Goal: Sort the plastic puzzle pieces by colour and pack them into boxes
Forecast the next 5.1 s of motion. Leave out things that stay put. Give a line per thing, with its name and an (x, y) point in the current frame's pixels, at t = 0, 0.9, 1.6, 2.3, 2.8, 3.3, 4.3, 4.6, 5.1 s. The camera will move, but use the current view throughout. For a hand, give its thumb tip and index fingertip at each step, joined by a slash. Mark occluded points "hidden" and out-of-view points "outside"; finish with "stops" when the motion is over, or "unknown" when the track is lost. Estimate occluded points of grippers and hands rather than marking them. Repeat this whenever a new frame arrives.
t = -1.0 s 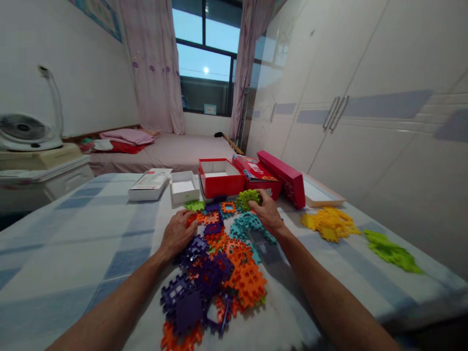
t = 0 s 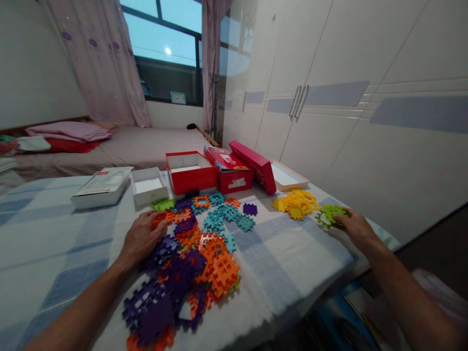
bunch of green puzzle pieces: (306, 210) (261, 219) (338, 221) (330, 225) stops

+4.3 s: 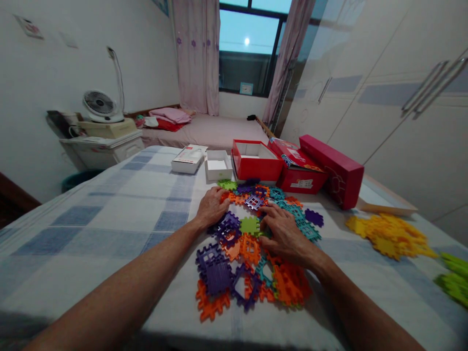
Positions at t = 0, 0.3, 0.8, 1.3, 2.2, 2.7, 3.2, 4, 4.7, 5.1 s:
bunch of green puzzle pieces: (251, 226) (251, 226) (254, 226) (258, 227) (261, 227) (265, 219) (270, 215) (292, 198) (296, 195) (297, 196)
left hand: (228, 199)/(230, 194) (228, 199)/(230, 194) (228, 199)/(230, 194) (227, 198)/(230, 194) (218, 190)/(220, 185) (232, 189)/(224, 185) (218, 181)/(216, 179) (252, 197)/(253, 192) (249, 192)/(249, 195) (245, 189)/(247, 187)
right hand: (262, 236)/(262, 233) (261, 237)/(268, 232) (267, 233)/(266, 227) (269, 220)/(268, 210) (256, 231)/(261, 230) (260, 222)/(265, 221) (266, 214)/(270, 212) (294, 195)/(299, 193) (298, 192)/(301, 190) (299, 192)/(300, 189)

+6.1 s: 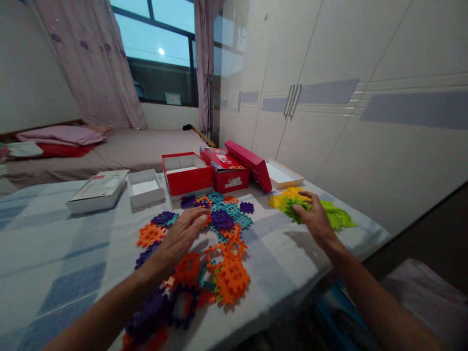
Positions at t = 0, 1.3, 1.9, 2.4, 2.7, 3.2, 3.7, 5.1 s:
bunch of green puzzle pieces: (295, 205) (316, 223) stops
teal puzzle piece: hidden hidden hidden hidden hidden hidden (233, 200) (246, 198)
left hand: (206, 218)/(211, 214) (153, 219)/(158, 219) stops
right hand: (293, 205)/(296, 195) (336, 223)/(339, 216) (219, 225)/(224, 216) (217, 211)/(220, 200) (220, 215)/(219, 205) (246, 193)/(245, 188) (233, 204)/(232, 197) (246, 202)/(247, 196)

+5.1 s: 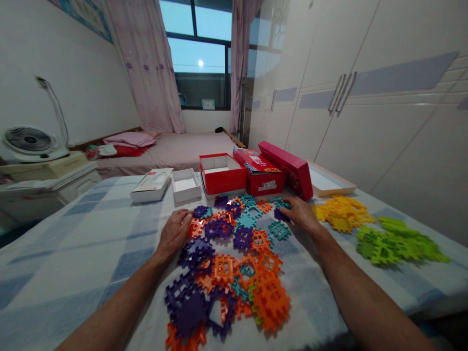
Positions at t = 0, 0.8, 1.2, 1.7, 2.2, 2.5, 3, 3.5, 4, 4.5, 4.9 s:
small purple puzzle piece: (281, 214) (271, 210) (264, 207) hidden hidden hidden hidden hidden hidden hidden hidden
teal puzzle piece: (282, 204) (272, 202) stops
bunch of purple puzzle pieces: (243, 238) (243, 238) (243, 238) (244, 234) (245, 235) (242, 228) (224, 227) (226, 227) (212, 232) (232, 209) (318, 236)
right hand: (280, 208)/(282, 202) (272, 216)/(275, 206) (270, 207)/(267, 212) (243, 234)/(250, 231) (245, 237)/(242, 229) (242, 229)/(242, 227) (222, 226)/(223, 223) (224, 226)/(223, 221) (213, 235)/(211, 226) (230, 212)/(230, 199) (316, 228)/(314, 223)

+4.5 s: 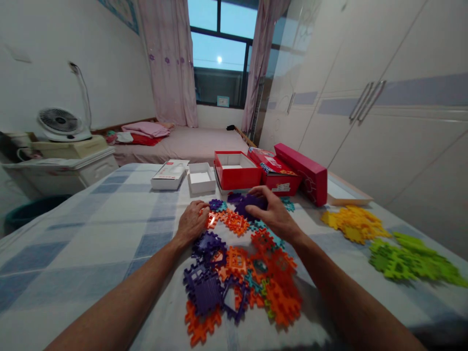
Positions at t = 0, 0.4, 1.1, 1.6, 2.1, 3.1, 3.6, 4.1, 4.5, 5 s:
bunch of purple puzzle pieces: (252, 206) (331, 243) (336, 254) stops
bunch of purple puzzle pieces: (208, 247) (208, 247) (208, 247) (208, 247) (208, 247) (206, 248) (216, 233) (213, 242) (205, 243) (205, 234)
right hand: (249, 208)/(250, 196) (330, 236)/(327, 230) (275, 204)/(281, 199) (269, 207)/(273, 202) (240, 218)/(244, 214) (207, 267)/(204, 235) (221, 240)/(218, 227) (213, 247)/(212, 237) (206, 257)/(196, 232) (201, 242)/(203, 231)

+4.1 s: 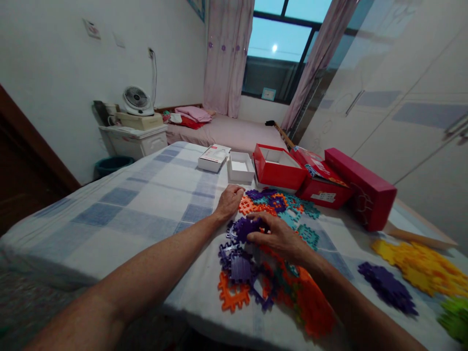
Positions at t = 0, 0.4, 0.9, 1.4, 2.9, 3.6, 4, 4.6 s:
bunch of purple puzzle pieces: (247, 229) (239, 228) (242, 220) (397, 264) (382, 287) stops
purple open-frame puzzle piece: (265, 286) (265, 286) (265, 286) (265, 286) (255, 242) (247, 242) hidden hidden
solid purple puzzle piece: (241, 268) (241, 268) (241, 268) (241, 268) (241, 268) (241, 268) (235, 249) (236, 244)
right hand: (249, 234)/(248, 225) (238, 241)/(232, 216) (238, 226)/(240, 217) (391, 256)/(388, 250) (271, 245)/(263, 231) (249, 241)/(241, 227) (229, 260)/(227, 240) (230, 246)/(234, 238)

